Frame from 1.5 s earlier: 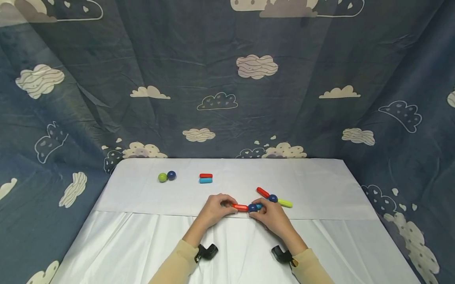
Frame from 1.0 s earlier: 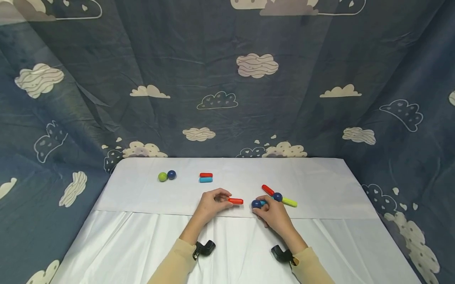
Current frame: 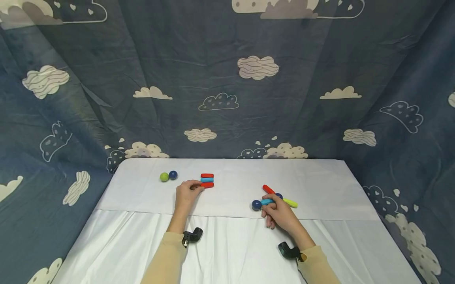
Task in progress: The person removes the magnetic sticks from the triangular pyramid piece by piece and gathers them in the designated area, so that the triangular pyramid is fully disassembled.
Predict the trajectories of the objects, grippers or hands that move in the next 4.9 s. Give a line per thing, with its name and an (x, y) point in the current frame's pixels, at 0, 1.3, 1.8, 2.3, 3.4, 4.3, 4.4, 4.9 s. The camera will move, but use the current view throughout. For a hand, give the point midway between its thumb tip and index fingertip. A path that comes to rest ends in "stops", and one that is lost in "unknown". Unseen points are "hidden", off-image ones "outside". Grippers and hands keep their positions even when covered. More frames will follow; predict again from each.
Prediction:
dark blue magnetic ball: (257, 205) (244, 207) (243, 207) (242, 202) (156, 172) (156, 175) stops
light blue magnetic stick: (267, 202) (255, 206) stops
red magnetic stick: (269, 190) (259, 194) stops
dark blue magnetic ball: (279, 196) (268, 201) stops
yellow-green magnetic stick: (291, 203) (281, 211) stops
left hand: (210, 185) (251, 206) (251, 206) (248, 200) (162, 171) (162, 174) (162, 174) (153, 171)
right hand: (268, 201) (256, 206) stops

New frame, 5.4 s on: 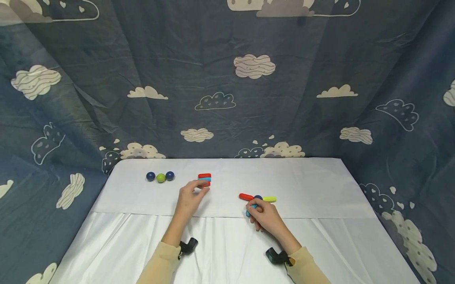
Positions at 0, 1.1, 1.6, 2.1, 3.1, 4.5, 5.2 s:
light blue magnetic stick: (251, 210) (253, 216) (254, 217) (256, 222) (256, 226) hidden (257, 225)
red magnetic stick: (246, 197) (241, 206) (241, 208) (238, 208) (238, 211) (204, 190) (204, 189)
dark blue magnetic ball: (258, 198) (251, 201) (252, 203) (250, 208) (251, 211) hidden (250, 209)
yellow-green magnetic stick: (269, 200) (259, 194) (257, 193) (253, 196) (254, 198) hidden (252, 198)
left hand: (214, 184) (244, 207) (245, 206) (243, 206) (242, 209) (207, 189) (215, 187)
right hand: (252, 207) (258, 200) (257, 202) (255, 206) (254, 209) unknown

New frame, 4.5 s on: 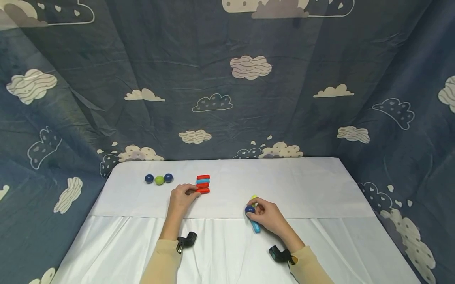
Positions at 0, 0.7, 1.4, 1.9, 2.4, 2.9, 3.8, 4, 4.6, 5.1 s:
light blue magnetic stick: hidden (256, 225) (254, 227) (251, 217) (254, 214) stops
dark blue magnetic ball: hidden (249, 210) (241, 214) (240, 216) (243, 211) stops
yellow-green magnetic stick: hidden (251, 199) (238, 203) (229, 210) (231, 209) (231, 211) (231, 208) (224, 203) (203, 194) (201, 194)
left hand: (206, 190) (214, 188) (236, 202) (237, 207) (237, 208) (238, 211) (237, 207) (229, 203) (208, 193) (204, 194)

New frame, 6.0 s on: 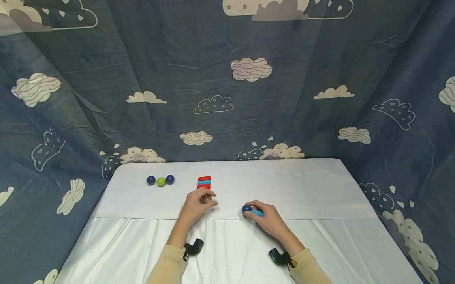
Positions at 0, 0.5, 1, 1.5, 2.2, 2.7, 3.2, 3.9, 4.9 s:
light blue magnetic stick: (257, 212) (255, 213) (253, 214) (249, 209) stops
dark blue magnetic ball: (247, 209) (243, 210) (240, 212) (235, 209) (233, 207) (224, 200) (213, 192) (156, 182) (153, 189)
left hand: (223, 199) (244, 209) (248, 212) (244, 209) (242, 207) (233, 200) (220, 191) (164, 182) (160, 188)

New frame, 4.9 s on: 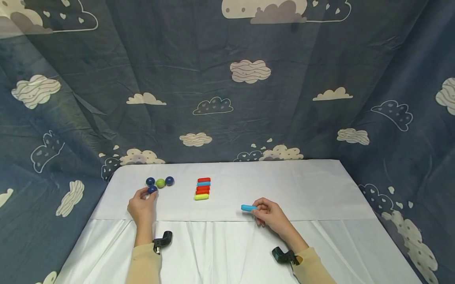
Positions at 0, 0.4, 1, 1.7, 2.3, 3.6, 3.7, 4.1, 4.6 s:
light blue magnetic stick: (249, 207) (249, 208) (249, 208) (247, 209) (243, 211) (202, 201) stops
left hand: (159, 189) (159, 189) (161, 179) (238, 203) (244, 211) (204, 202) stops
right hand: (258, 208) (258, 209) (258, 209) (256, 209) (252, 211) (215, 201) stops

